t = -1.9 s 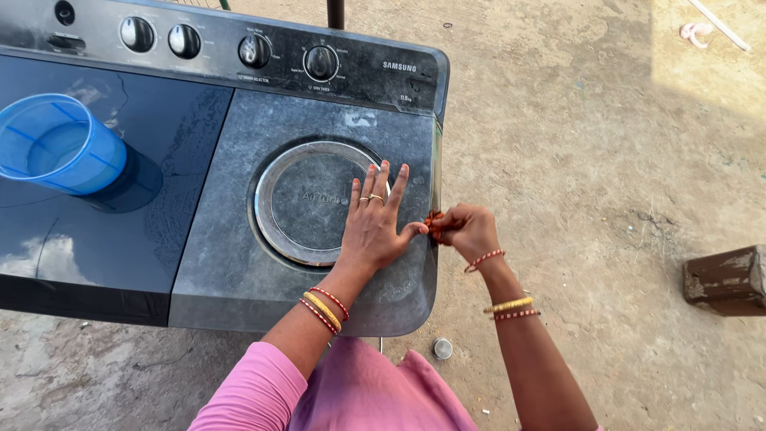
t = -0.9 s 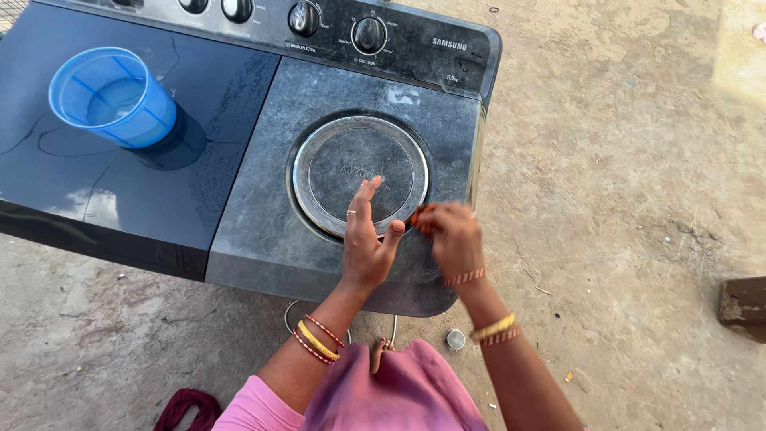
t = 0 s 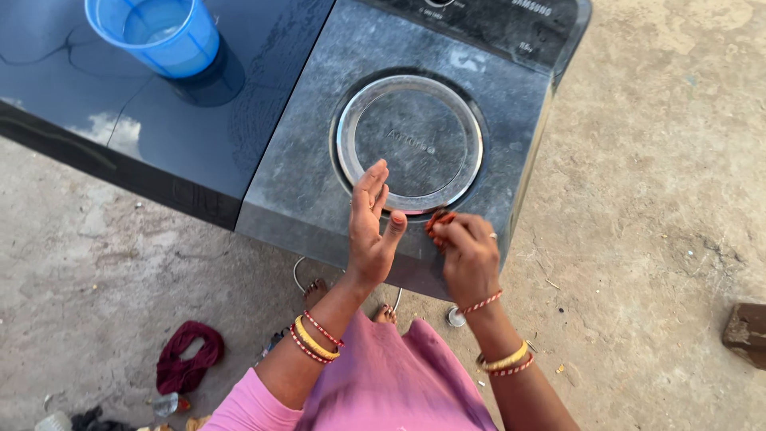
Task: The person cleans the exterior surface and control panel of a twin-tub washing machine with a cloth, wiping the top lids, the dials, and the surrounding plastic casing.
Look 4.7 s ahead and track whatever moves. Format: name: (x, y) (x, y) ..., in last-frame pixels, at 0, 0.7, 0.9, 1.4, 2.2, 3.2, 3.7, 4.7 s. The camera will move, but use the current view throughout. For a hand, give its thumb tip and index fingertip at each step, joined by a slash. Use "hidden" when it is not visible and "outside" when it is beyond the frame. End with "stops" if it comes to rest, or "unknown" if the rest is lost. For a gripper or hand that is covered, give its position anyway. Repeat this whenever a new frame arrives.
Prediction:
small orange-red cloth: (438, 225) (449, 228) (493, 230) (348, 184) (265, 103) (437, 244) (359, 243) (362, 251)
left hand: (400, 214)/(378, 164) (390, 260)/(391, 243) (424, 281)/(426, 263) (302, 195)/(300, 177) (217, 118)/(222, 96) (303, 230)/(319, 211) (349, 241)/(363, 223) (335, 217)/(354, 190)
right hand: (447, 234)/(440, 227) (446, 244)/(444, 227) (488, 243)/(486, 225) (345, 212)/(333, 185) (259, 130)/(254, 105) (394, 251)/(432, 242) (340, 265)/(353, 247) (307, 269)/(351, 254)

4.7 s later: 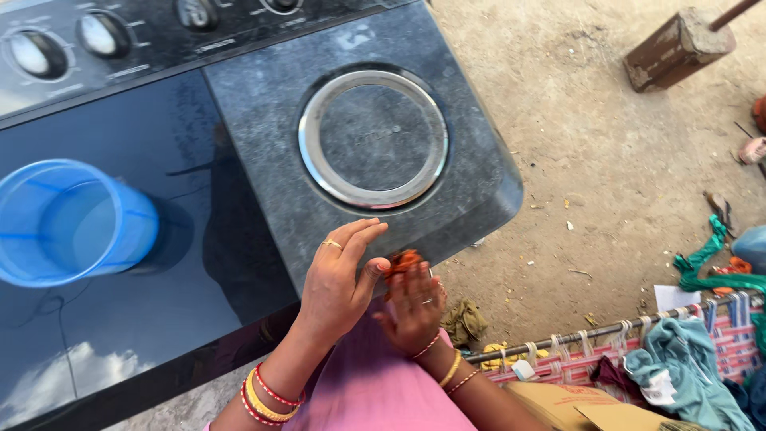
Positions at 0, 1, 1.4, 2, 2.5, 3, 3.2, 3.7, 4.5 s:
small orange-red cloth: (405, 261) (425, 188) (284, 167) (417, 110) (334, 176) (374, 89) (416, 124) (340, 121) (388, 143)
left hand: (389, 259)/(381, 225) (296, 251)/(269, 216) (285, 228)/(280, 201) (337, 207)/(319, 178) (306, 192)/(307, 159) (326, 188)/(297, 155) (324, 185)/(296, 154) (308, 188)/(295, 153) (314, 191)/(290, 151)
right hand: (378, 312)/(399, 271) (386, 229)/(417, 189) (294, 195)/(283, 166) (422, 117)/(412, 100) (338, 205)/(327, 177) (375, 112)/(368, 88) (405, 148)/(411, 121) (341, 154)/(338, 121) (379, 164)/(384, 136)

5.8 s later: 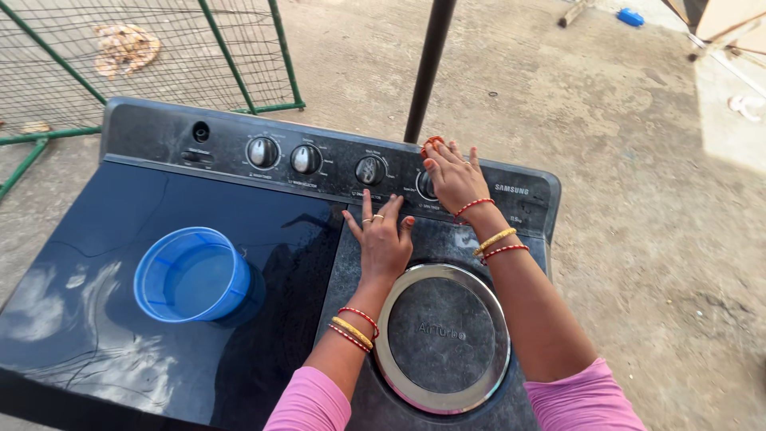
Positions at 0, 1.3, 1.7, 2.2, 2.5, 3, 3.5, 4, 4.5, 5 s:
small orange-red cloth: (431, 146) (557, 211) (506, 215) (505, 164) (436, 213) (535, 218) (414, 209) (413, 159) (394, 178) (369, 199)
left hand: (413, 218)/(400, 197) (402, 228)/(387, 191) (402, 230)/(388, 198) (406, 230)/(387, 197) (402, 233)/(382, 201) (401, 230)/(380, 199) (392, 232)/(371, 199) (376, 228)/(363, 197) (374, 232)/(360, 205) (274, 275)/(260, 251)
right hand: (429, 163)/(430, 143) (535, 224)/(565, 205) (479, 236)/(509, 207) (481, 198)/(501, 160) (436, 248)/(430, 215) (511, 243)/(530, 216) (408, 244)/(408, 208) (390, 202)/(407, 158) (385, 221)/(388, 181) (359, 222)/(361, 197)

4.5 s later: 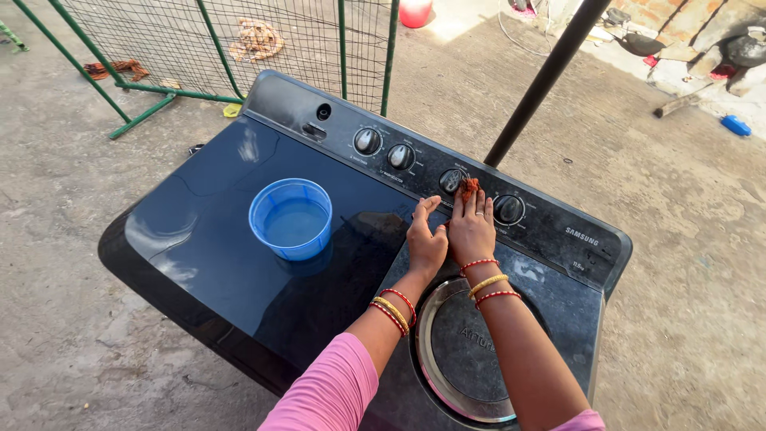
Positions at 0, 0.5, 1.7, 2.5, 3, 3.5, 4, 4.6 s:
blue plastic mug: (291, 218) (291, 218) (292, 206) (448, 290) (464, 284) stops
small orange-red cloth: (470, 187) (442, 199) (337, 179) (477, 205) (394, 178) (300, 127) (233, 134) (345, 167)
left hand: (440, 226)/(436, 198) (360, 223)/(359, 197) (259, 184)/(272, 185) (419, 264)/(424, 261) (301, 188)/(307, 183) (228, 140)/(221, 130) (215, 137)/(210, 125) (231, 144)/(233, 132)
right hand: (448, 223)/(464, 188) (426, 216)/(435, 195) (331, 211)/(327, 191) (481, 218)/(472, 201) (361, 186)/(414, 168) (260, 147)/(306, 125) (223, 176)/(227, 137) (312, 180)/(353, 166)

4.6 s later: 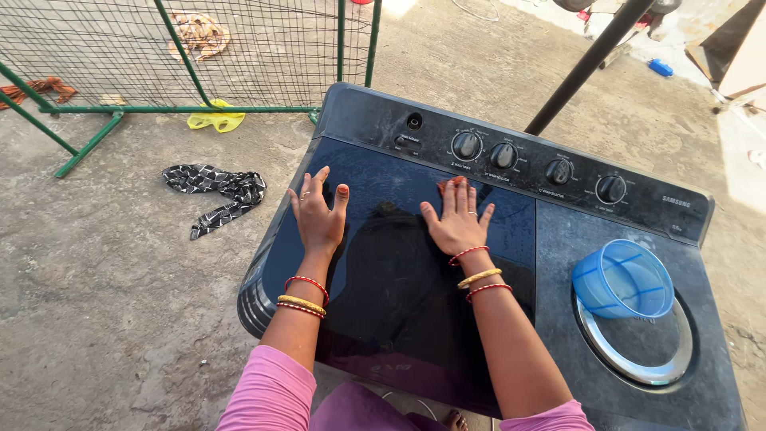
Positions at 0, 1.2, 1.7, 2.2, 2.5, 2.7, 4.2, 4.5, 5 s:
small orange-red cloth: (452, 183) (378, 152) (437, 114) (424, 107) (417, 139) (423, 158) (517, 145) (527, 128) (470, 110)
left hand: (350, 185)/(326, 169) (355, 184)/(330, 167) (411, 163)/(383, 143) (409, 163)/(379, 146) (399, 159)/(378, 148) (401, 159)/(380, 146) (401, 156)/(388, 150) (405, 156)/(389, 150) (412, 156)/(390, 147)
right hand: (424, 204)/(454, 180) (364, 182)/(377, 149) (399, 158)/(438, 108) (395, 161)/(422, 107) (394, 177)/(415, 137) (396, 192)/(422, 156) (496, 143)/(541, 131) (484, 127)/(530, 126) (439, 137)/(467, 111)

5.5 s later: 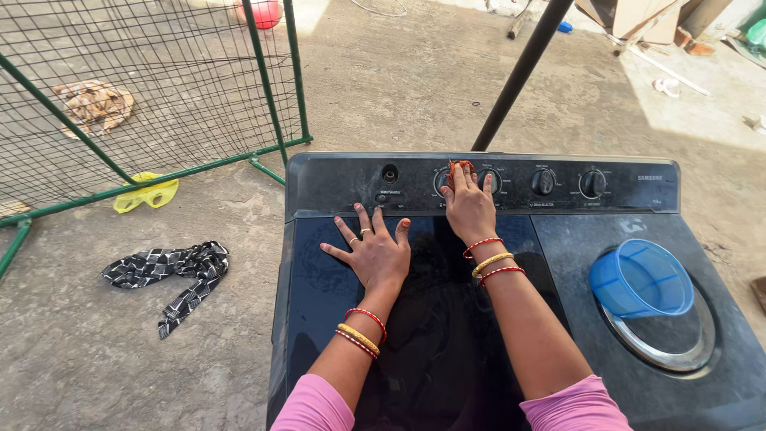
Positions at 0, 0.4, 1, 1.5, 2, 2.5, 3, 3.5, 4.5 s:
small orange-red cloth: (461, 169) (454, 205) (469, 174) (466, 169) (480, 210) (505, 177) (503, 160) (505, 182) (508, 172)
left hand: (405, 219)/(374, 208) (413, 226)/(377, 210) (451, 261)/(423, 217) (448, 266)/(421, 234) (445, 254)/(429, 240) (473, 222)/(486, 181) (467, 224)/(482, 176) (474, 227)/(481, 177) (473, 231)/(481, 181)
right hand: (443, 188)/(460, 163) (438, 221)/(461, 195) (425, 218)/(466, 174) (425, 216)/(466, 168) (448, 236)/(485, 204) (476, 219)/(501, 175) (483, 219)/(491, 163) (478, 222)/(498, 183) (493, 214)/(503, 170)

